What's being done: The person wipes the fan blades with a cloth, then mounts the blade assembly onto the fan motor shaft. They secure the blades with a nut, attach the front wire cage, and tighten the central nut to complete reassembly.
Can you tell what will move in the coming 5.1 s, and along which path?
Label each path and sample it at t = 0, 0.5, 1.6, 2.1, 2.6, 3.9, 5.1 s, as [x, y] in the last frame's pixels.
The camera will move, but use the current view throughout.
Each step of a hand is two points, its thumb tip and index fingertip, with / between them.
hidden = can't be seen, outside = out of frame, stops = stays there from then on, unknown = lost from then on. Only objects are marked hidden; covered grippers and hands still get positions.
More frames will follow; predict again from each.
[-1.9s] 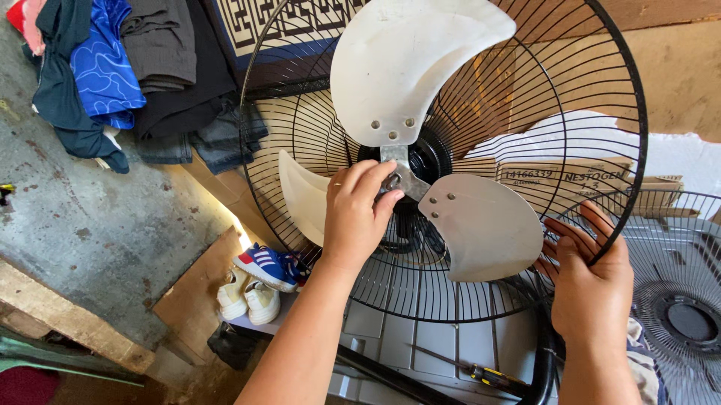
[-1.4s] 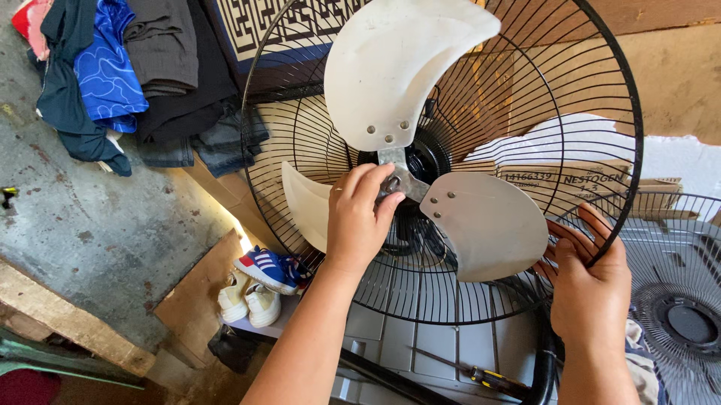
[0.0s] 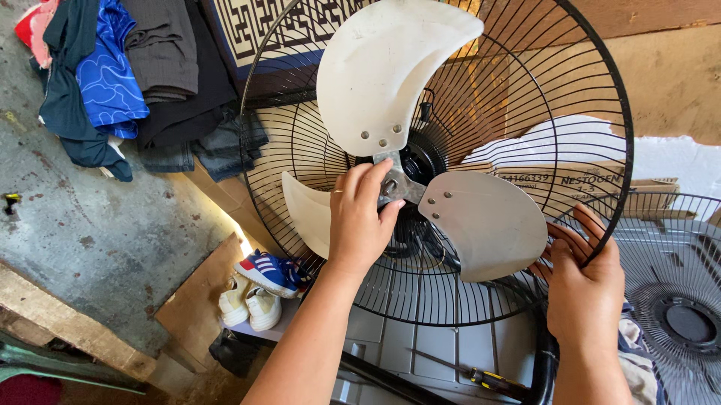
left hand: [401, 204]/[387, 163] [400, 204]/[389, 161] [402, 203]/[383, 157] [400, 211]/[380, 164] [397, 215]/[376, 167] [396, 217]/[375, 170] [381, 192]/[356, 147]
right hand: [560, 242]/[577, 208] [558, 243]/[577, 210] [558, 241]/[576, 210] [564, 247]/[580, 212] [563, 244]/[580, 212] [567, 245]/[584, 213] [576, 241]/[591, 214]

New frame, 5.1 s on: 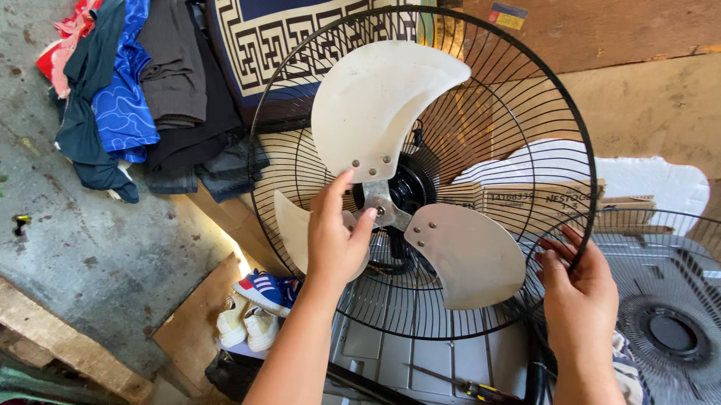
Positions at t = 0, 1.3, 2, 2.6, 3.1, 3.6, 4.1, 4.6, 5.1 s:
three-blade metal fan propeller: [380, 210] [358, 197] stops
black fan body with rear wire cage: [403, 189] [380, 175] stops
round front wire cage: [667, 331] [667, 331] [667, 331] [645, 306] [671, 306] outside [698, 293] [687, 296] [677, 295]
grey cloth with navy trim: [623, 366] [623, 366] [579, 331] [559, 320] [576, 308] [581, 297] stops
left hand: [373, 210]/[349, 169] [513, 260]/[509, 231] [583, 362]/[587, 309] [552, 334]/[549, 289] [557, 298]/[554, 273] [590, 356]/[580, 353] [603, 390]/[595, 380] [594, 378]/[592, 379] [582, 393]/[581, 391]
right hand: [551, 253]/[563, 229] [673, 287]/[661, 271] outside outside outside outside outside outside outside

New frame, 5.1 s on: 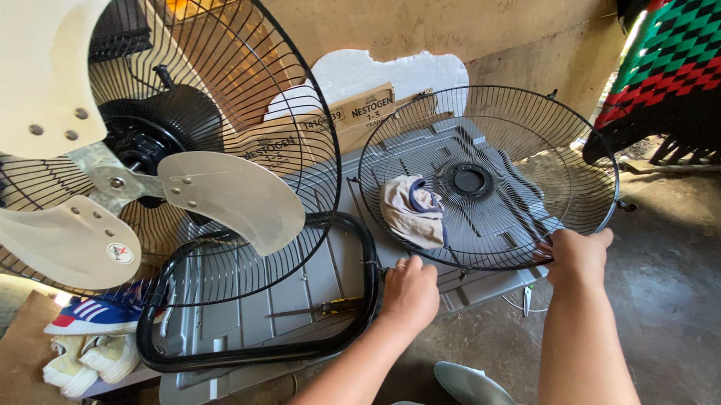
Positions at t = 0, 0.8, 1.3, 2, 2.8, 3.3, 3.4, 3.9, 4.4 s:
black fan body with rear wire cage: [142, 146] [142, 146] [142, 146] [142, 146] [142, 146] [142, 146] [142, 146] [172, 156] [179, 160]
round front wire cage: [469, 181] [452, 190] stops
small metal screw: hidden hidden [310, 225] [255, 255] [361, 162] hidden hidden hidden hidden
left hand: [427, 283]/[428, 281] [397, 254]/[394, 248] [316, 241]/[317, 239] [245, 260]/[244, 255] [202, 227]/[210, 215] [183, 260]/[190, 257] [184, 264]/[186, 259] [201, 285]/[186, 284] [215, 277]/[186, 269]
right hand: [559, 234]/[592, 227] [439, 181]/[438, 175] [313, 226]/[308, 217] [259, 264]/[250, 251] [372, 158]/[368, 152] [380, 147]/[369, 158] [367, 155]/[363, 157] [347, 176]/[346, 172] [335, 218]/[338, 161]

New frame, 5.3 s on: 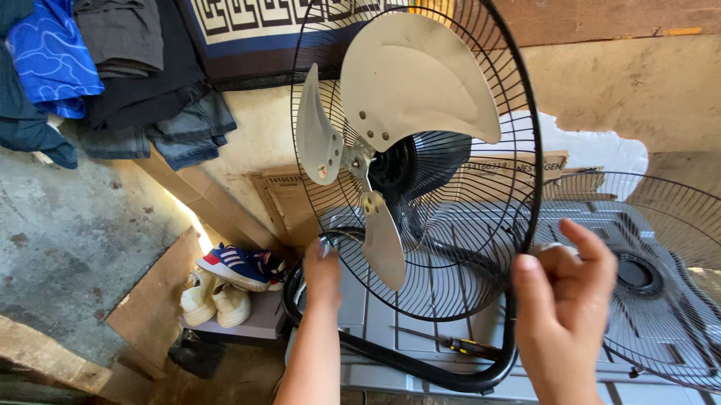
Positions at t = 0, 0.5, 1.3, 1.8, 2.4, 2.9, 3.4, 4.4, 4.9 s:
three-blade metal fan propeller: [357, 163] [357, 163] [362, 161] [368, 164] [349, 161] [346, 161] [342, 163] stops
left hand: [335, 248]/[323, 232] [348, 215]/[344, 202] [401, 261]/[358, 195] [396, 237]/[359, 189] [328, 191]/[330, 176] [337, 164]/[325, 143] [336, 171]/[322, 150] [334, 183]/[331, 162] [340, 185]/[328, 166]
right hand: [523, 261]/[566, 224] [447, 299]/[434, 267] [421, 266]/[413, 251] [416, 262]/[410, 250] [414, 269]/[406, 254] [414, 276]/[405, 258] [413, 274]/[404, 260] [413, 259]/[415, 235] [416, 258]/[422, 249]

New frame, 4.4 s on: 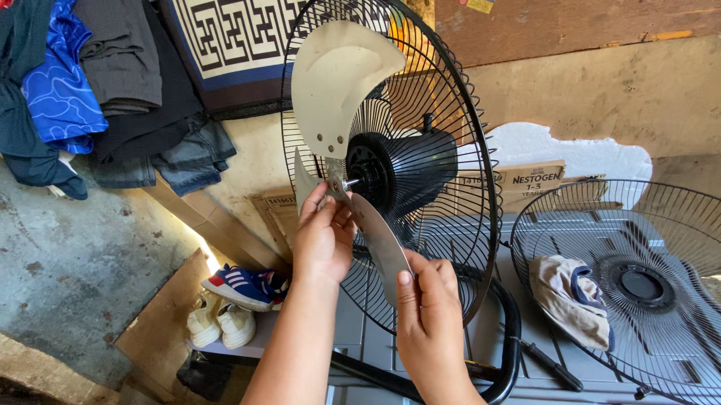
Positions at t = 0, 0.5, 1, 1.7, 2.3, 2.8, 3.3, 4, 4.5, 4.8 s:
left hand: [329, 202]/[327, 182] [335, 203]/[324, 186] [328, 190]/[326, 179] [328, 192]/[323, 172] [324, 192]/[322, 175] [326, 193]/[325, 177] [324, 189]/[325, 175] [327, 190]/[325, 171] [338, 199]/[328, 174] [345, 200]/[333, 175]
right hand: [401, 273]/[402, 249] [404, 272]/[410, 263] [409, 273]/[410, 265] [390, 291]/[399, 288] [359, 313]/[367, 294] [378, 300]/[390, 268] [377, 312]/[377, 288] [364, 303]/[384, 274] [367, 309]/[383, 277] [386, 305]/[388, 277]

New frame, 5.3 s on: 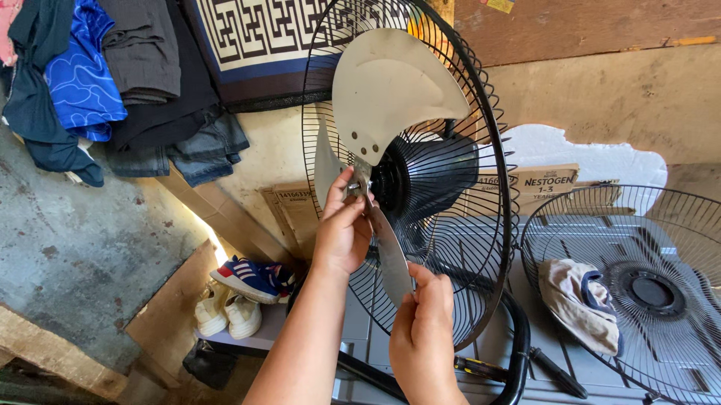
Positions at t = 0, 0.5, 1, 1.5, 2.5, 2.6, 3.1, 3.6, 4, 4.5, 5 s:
left hand: [362, 201]/[352, 168] [359, 199]/[347, 172] [346, 186]/[346, 192] [354, 185]/[354, 188] [351, 189]/[358, 187] [353, 187]/[357, 187] [350, 183]/[349, 172] [353, 182]/[348, 168] [354, 183]/[347, 169] [355, 183]/[347, 168] [355, 184]/[356, 177]
right hand: [409, 300]/[409, 269] [396, 303]/[406, 265] [411, 314]/[403, 267] [418, 290]/[419, 254] [416, 262]/[417, 248] [416, 260]/[417, 248] [414, 258]/[413, 246] [408, 261]/[408, 247] [401, 264]/[400, 250] [398, 265]/[397, 250] [394, 268]/[397, 252]

